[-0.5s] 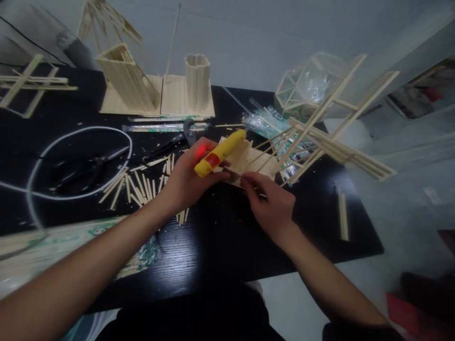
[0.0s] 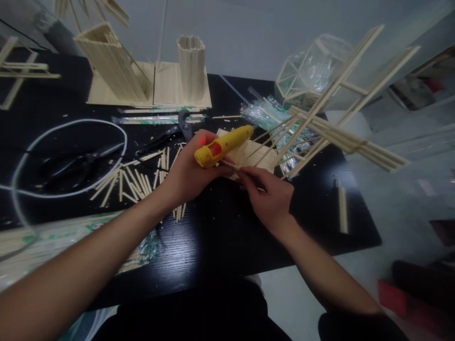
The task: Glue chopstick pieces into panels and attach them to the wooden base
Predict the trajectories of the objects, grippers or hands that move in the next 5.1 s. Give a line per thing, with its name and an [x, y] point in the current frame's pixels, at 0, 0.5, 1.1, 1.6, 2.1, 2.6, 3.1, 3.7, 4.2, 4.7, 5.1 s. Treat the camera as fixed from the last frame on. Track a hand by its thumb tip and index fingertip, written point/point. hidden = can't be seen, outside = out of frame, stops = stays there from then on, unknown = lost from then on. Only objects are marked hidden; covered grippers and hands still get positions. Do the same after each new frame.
yellow hot glue gun: [223, 147] [220, 144] [221, 145] [219, 145] [218, 144] [218, 144] [218, 145] [210, 141] [213, 140] stops
left hand: [232, 170]/[218, 148] [233, 169]/[218, 149] [232, 169]/[218, 151] [232, 169]/[217, 151] [231, 168]/[217, 151] [231, 168]/[216, 151] [231, 168]/[217, 152] [230, 162]/[218, 152] stops

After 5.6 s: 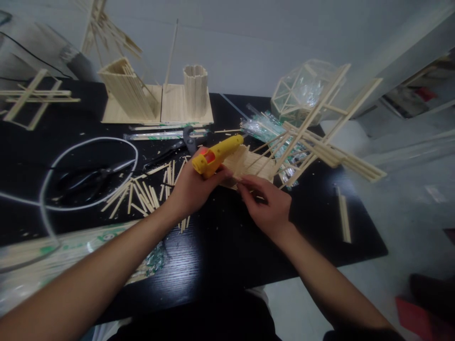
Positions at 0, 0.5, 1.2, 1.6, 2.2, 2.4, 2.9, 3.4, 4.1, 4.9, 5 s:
left hand: [231, 172]/[219, 166] [235, 180]/[220, 166] stops

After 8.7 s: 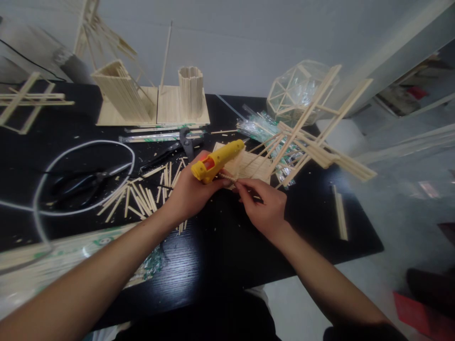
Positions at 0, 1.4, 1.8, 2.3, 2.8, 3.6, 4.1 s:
yellow hot glue gun: [217, 160] [217, 160] [217, 160] [212, 161] [189, 154] [107, 147] [91, 143]
left hand: [230, 181]/[219, 168] [229, 181]/[219, 168] [230, 181]/[219, 169] [228, 182]/[218, 168] [215, 167]/[204, 161] [137, 160]/[143, 156] [120, 154]/[132, 154]
right hand: [240, 185]/[235, 185] [240, 184]/[235, 184] [240, 184]/[235, 184] [240, 185]/[235, 184] [239, 190]/[230, 183] [261, 189]/[260, 195] [273, 176]/[277, 178]

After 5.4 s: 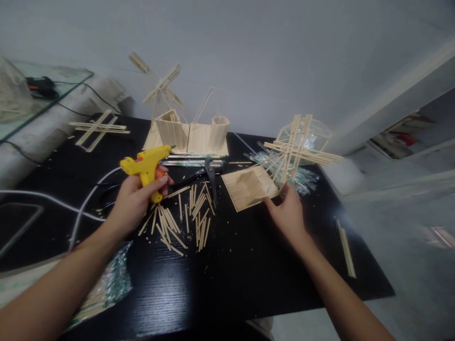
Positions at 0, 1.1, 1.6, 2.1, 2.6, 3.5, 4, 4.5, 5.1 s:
yellow hot glue gun: [148, 166] [158, 171] [159, 172] [163, 174] [160, 172] [161, 174] [161, 173] [164, 175] [158, 172]
short chopstick piece: hidden hidden hidden hidden hidden hidden [221, 196] [222, 207] [228, 204]
left hand: [169, 179]/[167, 175] [176, 184]/[174, 177] [177, 184]/[171, 185] [177, 183]/[173, 188] [175, 181]/[172, 187] [176, 181]/[174, 187] [175, 181]/[173, 188] [179, 184]/[175, 189] [176, 178]/[173, 181]
right hand: [264, 194]/[281, 179] [291, 200]/[297, 198] [255, 224]/[238, 216] [257, 219]/[248, 215] [215, 164]/[225, 159] [234, 176]/[227, 164] [229, 213]/[219, 194] [231, 222]/[227, 214] [227, 221]/[221, 221]

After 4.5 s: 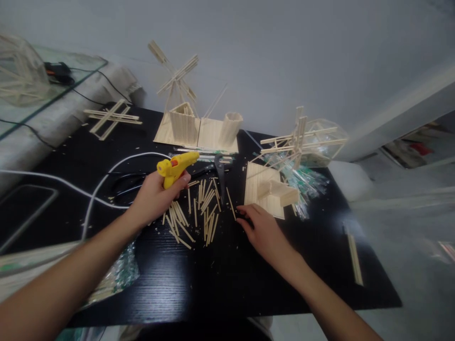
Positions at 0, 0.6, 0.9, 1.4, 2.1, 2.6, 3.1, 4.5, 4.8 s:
yellow hot glue gun: [177, 167] [173, 163] [171, 161] [171, 161] [181, 168] [182, 168] [184, 168] [196, 186] [200, 198]
short chopstick piece: hidden hidden hidden [216, 227] [219, 228] [219, 230] [214, 229] [234, 213] [235, 213]
left hand: [192, 177]/[186, 182] [190, 170]/[185, 173] [190, 171]/[185, 169] [189, 172]/[185, 172] [194, 179]/[191, 184] [195, 180]/[192, 185] [197, 179]/[193, 185] [201, 194]/[196, 207] [201, 206]/[195, 218]
right hand: [240, 219]/[235, 211] [236, 218]/[229, 217] [241, 214]/[235, 214] [228, 226]/[226, 217] [210, 245]/[214, 216] [218, 247]/[213, 214] [211, 249]/[211, 213] [233, 228]/[236, 205] [233, 231]/[237, 200]

